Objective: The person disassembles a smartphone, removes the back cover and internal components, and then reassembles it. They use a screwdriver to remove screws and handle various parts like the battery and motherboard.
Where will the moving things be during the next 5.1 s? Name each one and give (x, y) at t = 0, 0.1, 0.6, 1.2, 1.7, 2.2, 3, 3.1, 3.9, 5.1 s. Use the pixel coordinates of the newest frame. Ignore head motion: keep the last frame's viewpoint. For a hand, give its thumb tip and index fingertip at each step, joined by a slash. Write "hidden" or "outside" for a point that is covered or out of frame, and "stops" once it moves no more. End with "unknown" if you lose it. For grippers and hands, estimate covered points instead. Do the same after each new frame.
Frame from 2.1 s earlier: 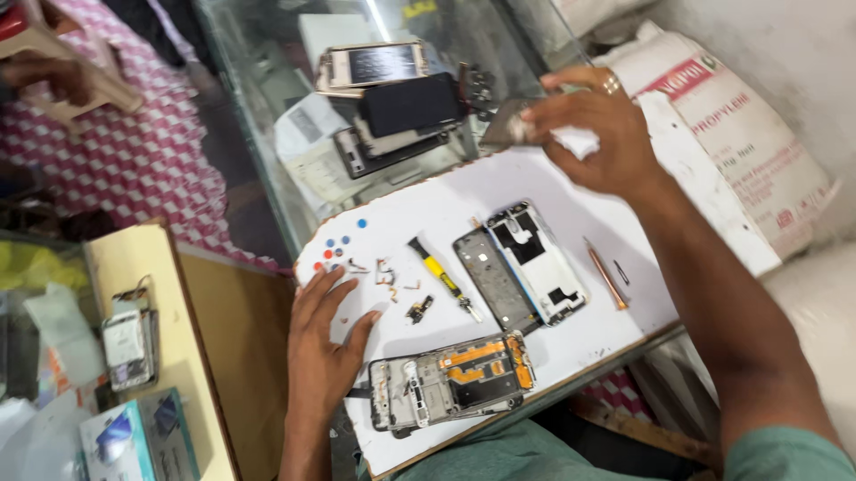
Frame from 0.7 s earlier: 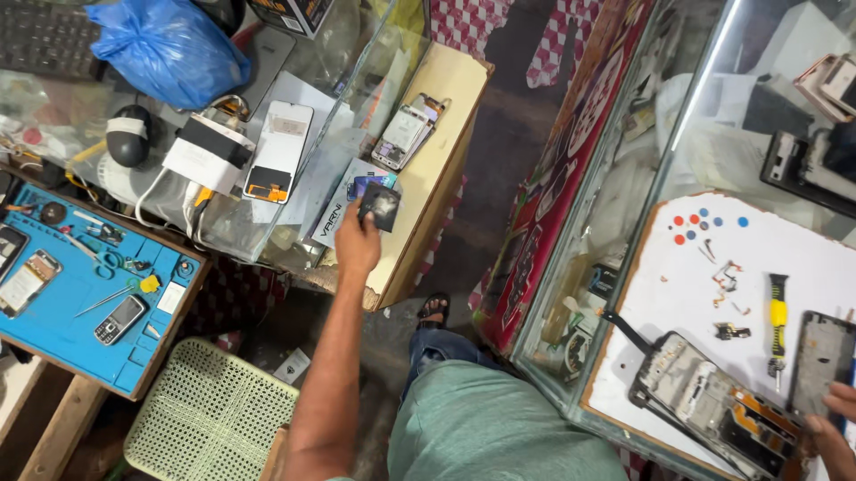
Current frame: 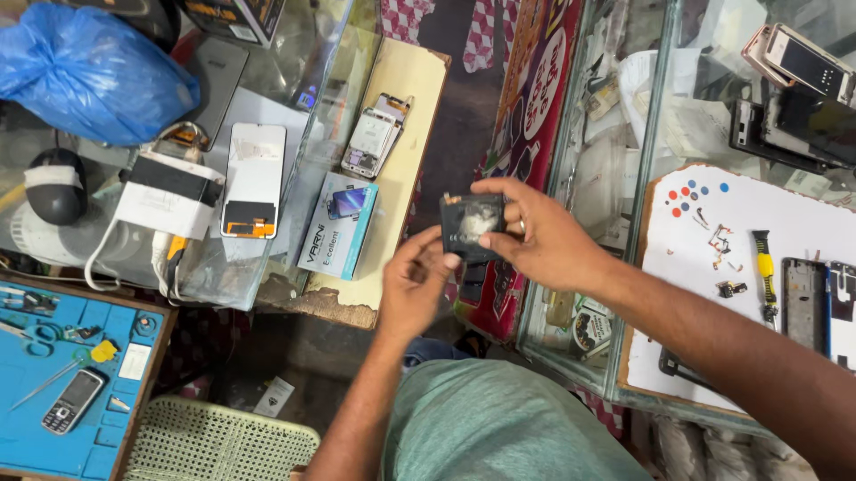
black phone battery: (473, 224) (473, 216) (419, 199) (404, 196) (410, 237) (373, 260) (370, 260) (372, 262) (370, 271) hidden
blue and white Varni cardboard box: (337, 224) (337, 224) (347, 220) (343, 220) (346, 219) (357, 218) (355, 218) (355, 220) (336, 240) (326, 251)
left hand: (459, 243)/(443, 208) (426, 236)/(395, 198) (369, 244)/(331, 203) (354, 242)/(341, 196) (361, 242)/(337, 193) (356, 249)/(348, 201) (380, 254)/(334, 198) (374, 252)/(331, 199) (323, 249)/(314, 217) (375, 282)/(320, 254)
right hand: (482, 240)/(474, 188) (477, 227)/(467, 182) (421, 200)/(403, 176) (397, 196)/(381, 172) (397, 226)/(386, 202) (361, 269)/(314, 219) (355, 256)/(319, 229) (356, 258)/(319, 230) (367, 265)/(302, 253) (288, 235)/(286, 232)

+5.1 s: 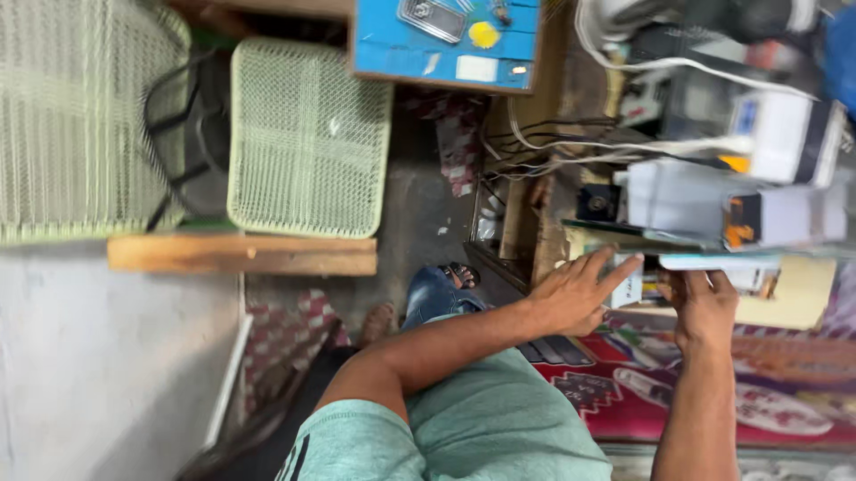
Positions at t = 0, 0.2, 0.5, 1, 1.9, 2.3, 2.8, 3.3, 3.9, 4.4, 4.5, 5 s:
blue and white Varni cardboard box: (675, 279) (653, 277) (641, 284) (657, 278) (728, 324) (794, 463) stops
left hand: (598, 305)/(641, 255) (575, 309)/(603, 265) (538, 326)/(553, 290) (634, 321)/(651, 311) (609, 341)/(657, 311) (633, 439)/(675, 450) outside outside outside outside outside outside
right hand: (687, 236)/(683, 228) (658, 234)/(667, 228) (638, 248)/(666, 241) (673, 256)/(686, 248) (746, 337)/(762, 326) outside outside outside outside outside outside outside

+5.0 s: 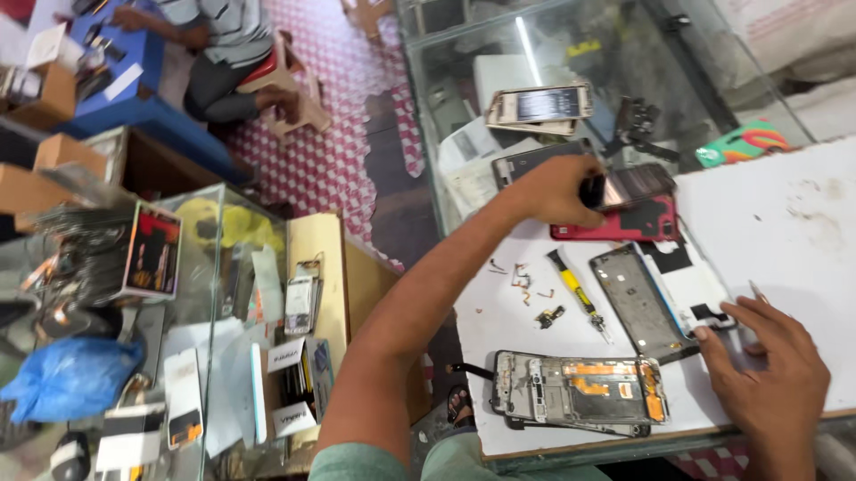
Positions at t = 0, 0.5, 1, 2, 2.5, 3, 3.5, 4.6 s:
phone display panel with teal backing: (629, 188) (637, 183) (601, 182) (529, 180) (544, 187) (575, 217) (552, 239) (524, 268)
black and grey phone midframe: (631, 195) (636, 186) (562, 161) (559, 191) (572, 200) (602, 229) (641, 254) (760, 336)
left hand: (605, 224)/(602, 177) (618, 217)/(614, 188) (540, 126)/(591, 147) (561, 203)/(567, 173) (595, 238)/(573, 195) (624, 286)/(584, 187) (568, 272)/(578, 241) (523, 253)/(568, 251)
right hand: (702, 330)/(727, 308) (699, 328)/(725, 307) (691, 332)/(718, 305) (683, 334)/(710, 308) (685, 332)/(711, 306) (624, 267)/(637, 235) (668, 261)/(669, 251) (791, 306)/(693, 259)

